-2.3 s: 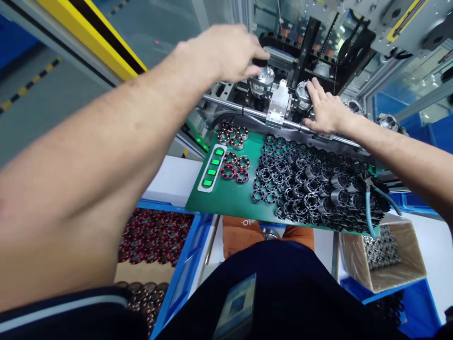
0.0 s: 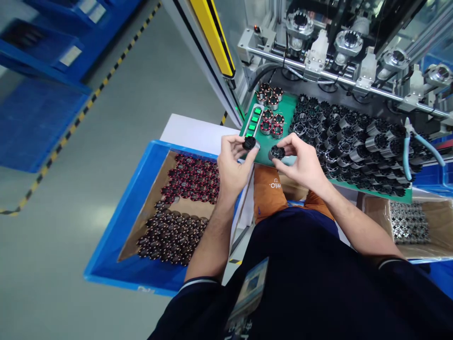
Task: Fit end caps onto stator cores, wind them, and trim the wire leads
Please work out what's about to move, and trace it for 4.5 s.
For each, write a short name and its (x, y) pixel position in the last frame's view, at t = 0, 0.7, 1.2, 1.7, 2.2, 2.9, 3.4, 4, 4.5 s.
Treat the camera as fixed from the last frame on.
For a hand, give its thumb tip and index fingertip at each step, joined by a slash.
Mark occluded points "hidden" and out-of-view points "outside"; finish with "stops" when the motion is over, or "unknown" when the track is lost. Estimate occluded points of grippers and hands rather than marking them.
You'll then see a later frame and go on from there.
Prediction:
stator core with black end caps: (249, 144) (264, 135) (404, 32) (384, 55) (386, 64) stops
stator core with black end caps: (277, 153) (297, 144) outside (434, 73) (431, 77) (427, 82) stops
wire cutters with light blue handles: (413, 144) (413, 144) (413, 144) (413, 144) (413, 144) (413, 144) (413, 144) (404, 144) (408, 132)
left hand: (256, 150)/(247, 138) (269, 143)/(261, 127) (393, 55)/(404, 24) (378, 71)/(378, 50) (375, 81)/(388, 52) (287, 51)/(290, 28) (343, 61)/(348, 37) (275, 190)/(275, 190) (273, 188)/(270, 189)
right hand: (273, 160)/(272, 147) (295, 153)/(290, 137) (443, 65)/outside (426, 70)/(438, 69) unknown

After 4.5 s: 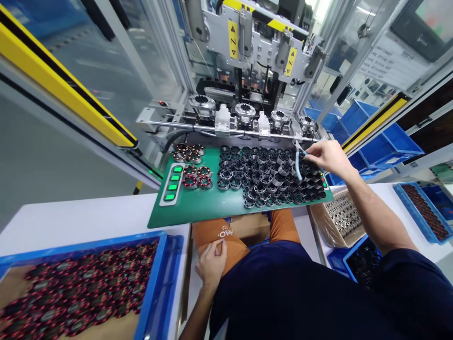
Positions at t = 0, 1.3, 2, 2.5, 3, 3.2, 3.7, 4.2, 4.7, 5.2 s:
wire cutters with light blue handles: (301, 156) (290, 165) (290, 165) hidden hidden hidden hidden hidden hidden hidden
handful of black plastic end caps: hidden hidden hidden hidden hidden (348, 252) (352, 230) stops
left hand: (224, 242)/(221, 244) (234, 233)/(228, 235) (290, 239)/(282, 238) (326, 228)/(326, 228) (324, 228)/(324, 228) (335, 221)/(335, 219) (348, 215)/(346, 217) (344, 216)/(347, 219) stops
right hand: (305, 158)/(304, 158) (319, 196)/(321, 191) (336, 251)/(340, 250) (329, 254)/(331, 247) (341, 246)/(339, 245) (347, 245)/(343, 247) (344, 226)/(351, 224) (339, 224)/(345, 219) stops

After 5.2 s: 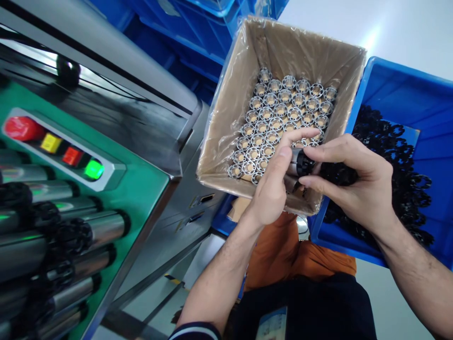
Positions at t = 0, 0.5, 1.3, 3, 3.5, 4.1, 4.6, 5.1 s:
silver stator core: (294, 162) (288, 162) (309, 176) (305, 168) (301, 136) (296, 103) (280, 85) (280, 85)
silver stator core: (291, 184) hidden hidden (294, 188) (293, 170) (292, 152) (285, 167) (285, 165)
handful of black plastic end caps: (338, 173) (342, 170) (345, 162) (348, 172) (347, 174) (351, 165) (347, 157) (351, 157)
black plastic end cap: (305, 163) (293, 156) (295, 175) hidden hidden hidden hidden (271, 80)
black plastic end cap: hidden hidden hidden (316, 167) (318, 168) hidden hidden (283, 76)
left hand: (290, 144)/(316, 135) (264, 134)/(299, 153) (342, 185)/(329, 171) (301, 151)/(318, 138) unknown
right hand: (297, 181)/(299, 159) (311, 177)/(303, 150) (321, 173)/(324, 157) (298, 189)/(313, 161) (298, 189)/(310, 162) (317, 162)/(316, 156) (316, 168)/(317, 135) (318, 166)/(326, 150)

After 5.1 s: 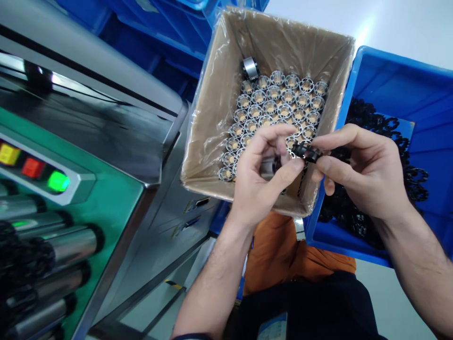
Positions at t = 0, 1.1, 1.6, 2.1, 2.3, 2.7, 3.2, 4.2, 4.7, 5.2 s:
silver stator core: (271, 166) (282, 161) (282, 164) (274, 165) (271, 165) (281, 147) (281, 156) (289, 165) (280, 145) (267, 80)
handful of black plastic end caps: (340, 155) (328, 168) (329, 170) (332, 170) (350, 166) (301, 147) (297, 156) (298, 163) hidden hidden
black plastic end cap: (306, 152) (292, 159) (292, 164) (294, 166) (269, 152) hidden hidden hidden (271, 145) hidden
left hand: (304, 162)/(291, 136) (290, 155)/(300, 137) (290, 155)/(298, 141) unknown
right hand: (305, 166)/(312, 148) (286, 184)/(292, 155) (289, 185)/(292, 161) (292, 182)/(293, 155) (329, 136)/(312, 125) (298, 166)/(297, 135) (286, 178)/(293, 142) (281, 188)/(299, 158) (298, 165)/(301, 144) (307, 167)/(307, 188)

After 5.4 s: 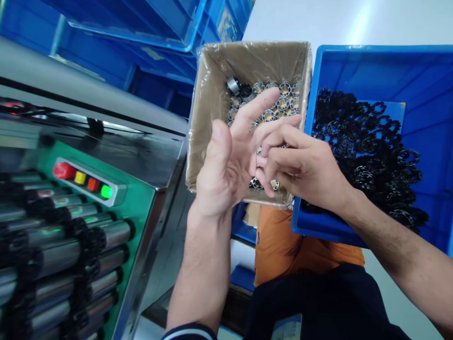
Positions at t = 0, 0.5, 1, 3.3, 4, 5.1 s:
handful of black plastic end caps: hidden hidden (367, 177) (296, 160) (294, 167) (279, 162)
left hand: (219, 103)/(276, 87) (250, 144)/(252, 123) (272, 176)/(274, 171) unknown
right hand: (267, 165)/(270, 193) (290, 145)/(288, 151) (346, 185)/(357, 172) (276, 155)/(268, 151) (262, 151)/(283, 142) (278, 158)/(264, 151)

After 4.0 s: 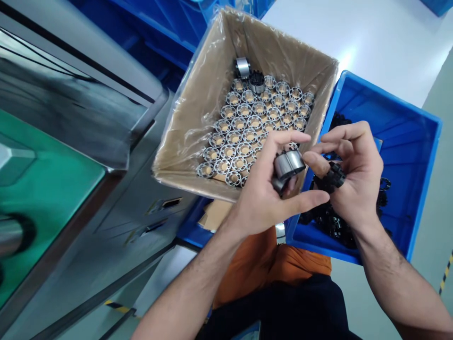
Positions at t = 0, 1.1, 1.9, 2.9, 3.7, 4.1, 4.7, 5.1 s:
silver stator core: (288, 164) (282, 160) (284, 163) (275, 159) (283, 162) (257, 159) (262, 160) (265, 159)
silver stator core: (280, 184) (280, 185) (276, 179) (270, 175) hidden hidden hidden hidden
handful of black plastic end caps: (332, 178) (309, 169) (314, 166) (297, 160) (293, 162) hidden hidden hidden
handful of black plastic end caps: hidden hidden hidden hidden hidden hidden (326, 193) (333, 180)
left hand: (324, 186)/(307, 140) (276, 144)/(300, 150) (306, 167)/(305, 147) (268, 122)/(291, 157) (287, 145)/(302, 154) (281, 132)/(284, 152) (273, 113)/(291, 143) (277, 114)/(291, 141)
right hand: (301, 153)/(320, 149) (303, 163)/(300, 154) (304, 164)/(301, 159) (283, 193)/(302, 146) (284, 186)/(296, 159) (335, 133)/(333, 140) (318, 202)/(315, 185) (328, 182)/(320, 168)

